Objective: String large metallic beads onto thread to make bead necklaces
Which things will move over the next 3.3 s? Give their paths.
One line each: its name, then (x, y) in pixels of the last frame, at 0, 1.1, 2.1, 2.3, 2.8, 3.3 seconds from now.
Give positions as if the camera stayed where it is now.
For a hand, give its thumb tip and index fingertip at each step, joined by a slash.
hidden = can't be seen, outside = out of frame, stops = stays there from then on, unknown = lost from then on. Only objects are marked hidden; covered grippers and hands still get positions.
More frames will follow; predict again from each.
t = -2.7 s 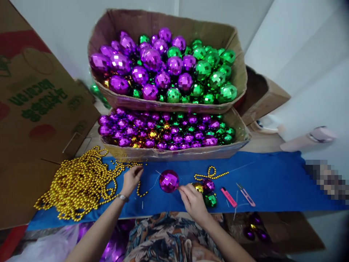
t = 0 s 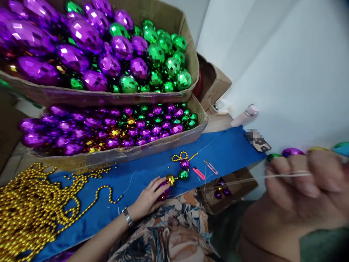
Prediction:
long needle with thread: (288, 175) (199, 133) (188, 140) (196, 138) (175, 141) (171, 147)
left hand: (163, 203)/(169, 186) (163, 166)/(168, 160) (170, 168)/(168, 174) (158, 175)/(158, 177) (156, 157)/(159, 146) (143, 88)/(131, 78)
right hand: outside/(331, 160) (195, 147)/(188, 149) (188, 149)/(181, 152) (191, 148)/(186, 151) (178, 157)/(171, 159) (176, 163)/(170, 161)

